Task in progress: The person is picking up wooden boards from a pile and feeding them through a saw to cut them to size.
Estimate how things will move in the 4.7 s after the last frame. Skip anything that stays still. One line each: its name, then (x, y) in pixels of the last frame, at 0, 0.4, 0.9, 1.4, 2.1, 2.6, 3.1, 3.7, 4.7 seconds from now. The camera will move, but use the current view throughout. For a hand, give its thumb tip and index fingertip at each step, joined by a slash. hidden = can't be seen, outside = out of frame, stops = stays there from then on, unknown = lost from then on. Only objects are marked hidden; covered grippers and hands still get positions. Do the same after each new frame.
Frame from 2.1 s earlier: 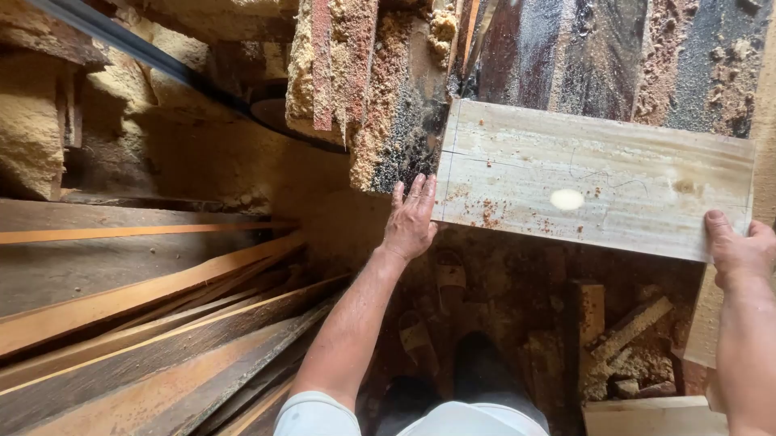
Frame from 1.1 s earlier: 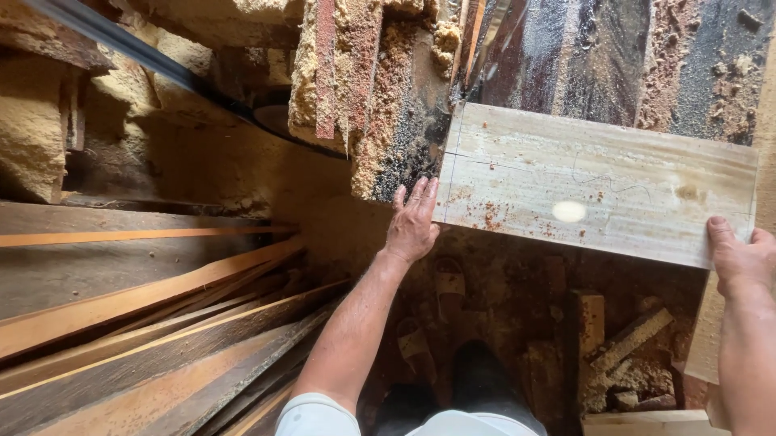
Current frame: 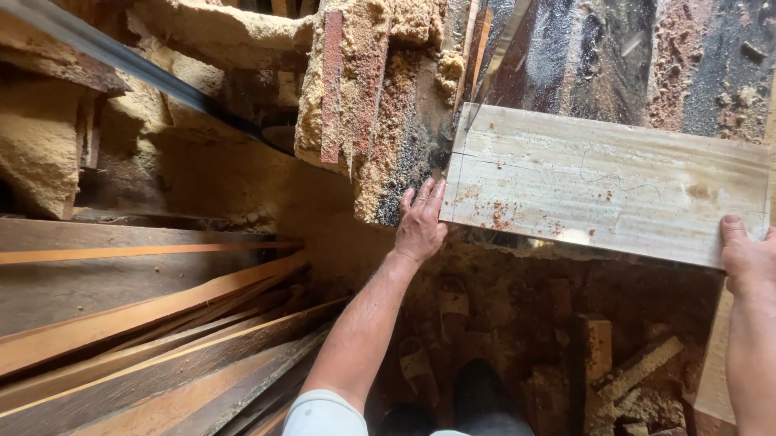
pale wooden board with a brown knot: (605, 183) (608, 164) (613, 145) (618, 128) (618, 123) (617, 104) (637, 104) (589, 243) (553, 234)
left hand: (435, 224)/(439, 180) (437, 204)/(441, 164) (441, 186)/(447, 149) (454, 160)/(447, 147) (506, 159)/(512, 170) (507, 140)/(515, 153) (536, 127)/(524, 127) (503, 353)/(496, 343) (448, 332)/(419, 300)
right hand: (730, 212)/(765, 224) (732, 193)/(750, 204) (735, 168)/(769, 177) (738, 149)/outside (739, 144)/(771, 155) unknown

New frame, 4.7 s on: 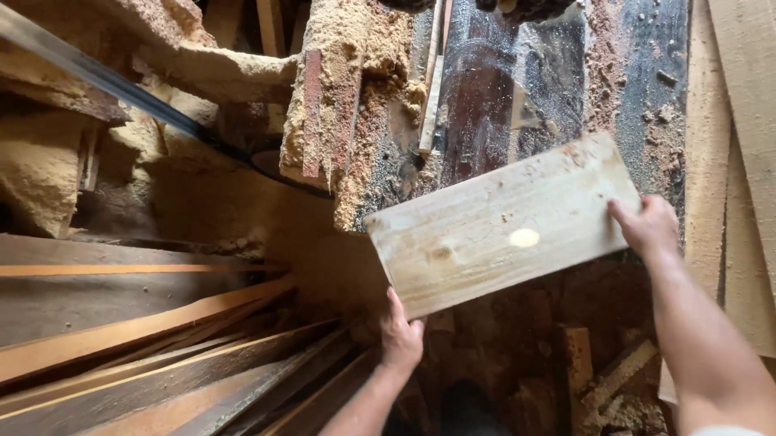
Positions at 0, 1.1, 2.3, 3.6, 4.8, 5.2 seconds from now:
pale wooden board with a brown knot: (504, 224) (548, 217) (550, 212) (551, 199) (554, 175) (556, 163)
left hand: (419, 321)/(391, 291) (418, 264)/(409, 220) (419, 259)/(411, 215) (416, 245)/(413, 202) (414, 219)/(416, 187) (422, 205)/(418, 181)
right hand: (610, 200)/(641, 203) (643, 248)/(684, 255) (650, 239)/(689, 244) (652, 223)/(669, 237) (650, 200)/(689, 209) (651, 186)/(686, 195)

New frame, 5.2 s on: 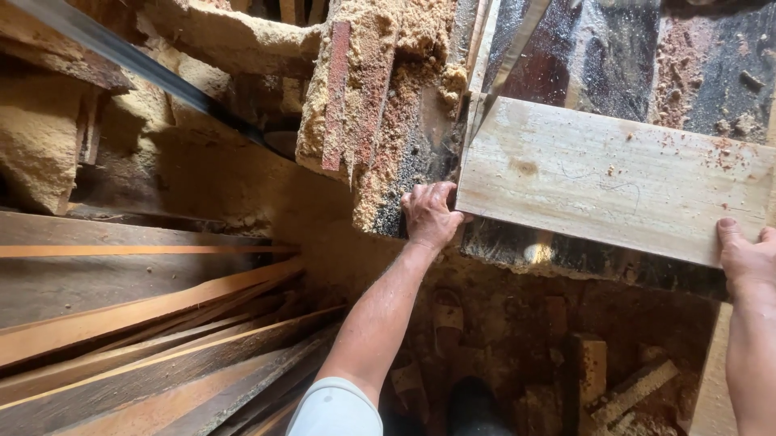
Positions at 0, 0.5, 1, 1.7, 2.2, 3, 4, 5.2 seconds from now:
pale wooden board with a brown knot: (616, 180) (618, 162) (622, 147) (625, 141) (628, 133) (623, 161) outside outside
left hand: (455, 215)/(453, 188) (461, 198)/(454, 183) (471, 187)/(457, 173) (499, 172)/(512, 187) (501, 163)/(513, 177) (568, 235)/(557, 219) outside outside
right hand: (723, 214)/(762, 227) (726, 193)/(772, 208) (732, 174)/(772, 188) (736, 169)/outside (736, 164)/outside (720, 241)/(746, 260) outside outside

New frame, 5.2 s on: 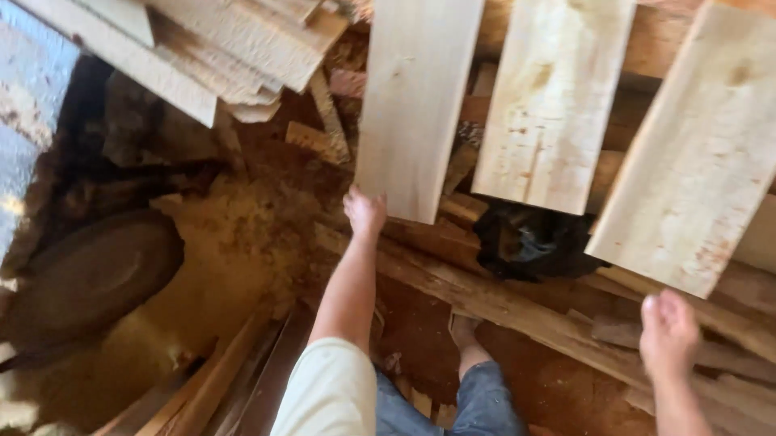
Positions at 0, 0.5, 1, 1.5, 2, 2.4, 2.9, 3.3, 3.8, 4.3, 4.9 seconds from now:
pale wooden board with a small dark knot: (415, 94) (406, 108) (367, 340) (85, 389) (33, 320) (41, 284) (18, 266) (6, 266) (0, 265) stops
left hand: (388, 195)/(360, 186) (376, 214)/(373, 207) outside/(328, 430) outside (35, 431)/(72, 414) (45, 396)/(73, 383) (44, 372)/(67, 360) (11, 376)/(38, 362) (0, 375)/(27, 362) outside/(21, 362) outside/(28, 368)
right hand: (652, 304)/(662, 296) (531, 396)/(540, 395) (451, 346)/(420, 353) (143, 410)/(182, 393) (73, 325)/(99, 316) (99, 300)/(127, 298) (42, 296)/(71, 295) (32, 294)/(60, 292) (22, 293)/(50, 292) (16, 294)/(43, 293) outside/(48, 297)

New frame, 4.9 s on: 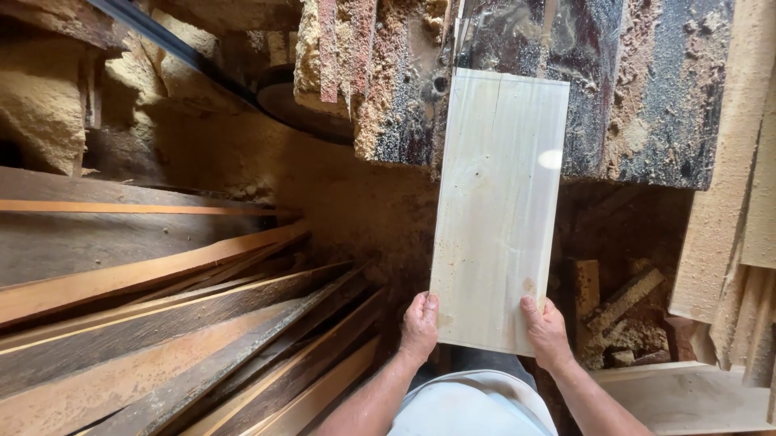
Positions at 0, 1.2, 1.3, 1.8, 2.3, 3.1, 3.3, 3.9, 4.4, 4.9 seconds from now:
pale wooden board with a small dark knot: (500, 208) (504, 187) (504, 186) (505, 174) (506, 161) (509, 140) (510, 134) (512, 111) (513, 93) (514, 77)
left hand: (433, 297)/(441, 302) (437, 275)/(444, 281) (437, 273)/(445, 277) (438, 260)/(446, 263) (439, 247)/(447, 251) (441, 225)/(449, 231) (441, 220)/(448, 226) (444, 197)/(452, 204) (446, 183)/(453, 191) (448, 172)/(454, 180)
right hand: (526, 298)/(522, 297) (530, 275)/(527, 275) (530, 268)/(530, 276) (530, 254)/(532, 268) (532, 243)/(534, 255) (535, 220)/(537, 233) (536, 213)/(538, 227) (537, 190)/(540, 206) (509, 206)/(553, 166) (497, 226)/(520, 169)

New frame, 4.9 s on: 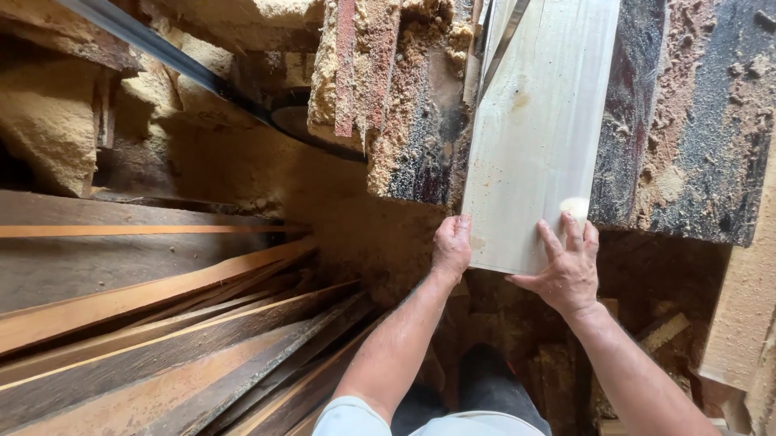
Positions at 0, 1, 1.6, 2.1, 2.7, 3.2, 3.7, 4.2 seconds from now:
pale wooden board with a small dark knot: (538, 124) (542, 101) (544, 85) (545, 71) (549, 54) (552, 34) (554, 18) outside
left hand: (463, 217)/(469, 224) (476, 247)/(462, 208) (476, 232)/(463, 192) (477, 219)/(466, 180) (480, 202)/(468, 164) (482, 184)/(470, 151) (486, 165)/(469, 150) (485, 160)/(469, 152)
right hand: (513, 279)/(541, 222) (517, 256)/(546, 199) (517, 239)/(549, 183) (520, 227)/(550, 169) (523, 209)/(553, 151) (525, 190)/(557, 131) (527, 171)/(559, 113) (532, 150)/(563, 90)

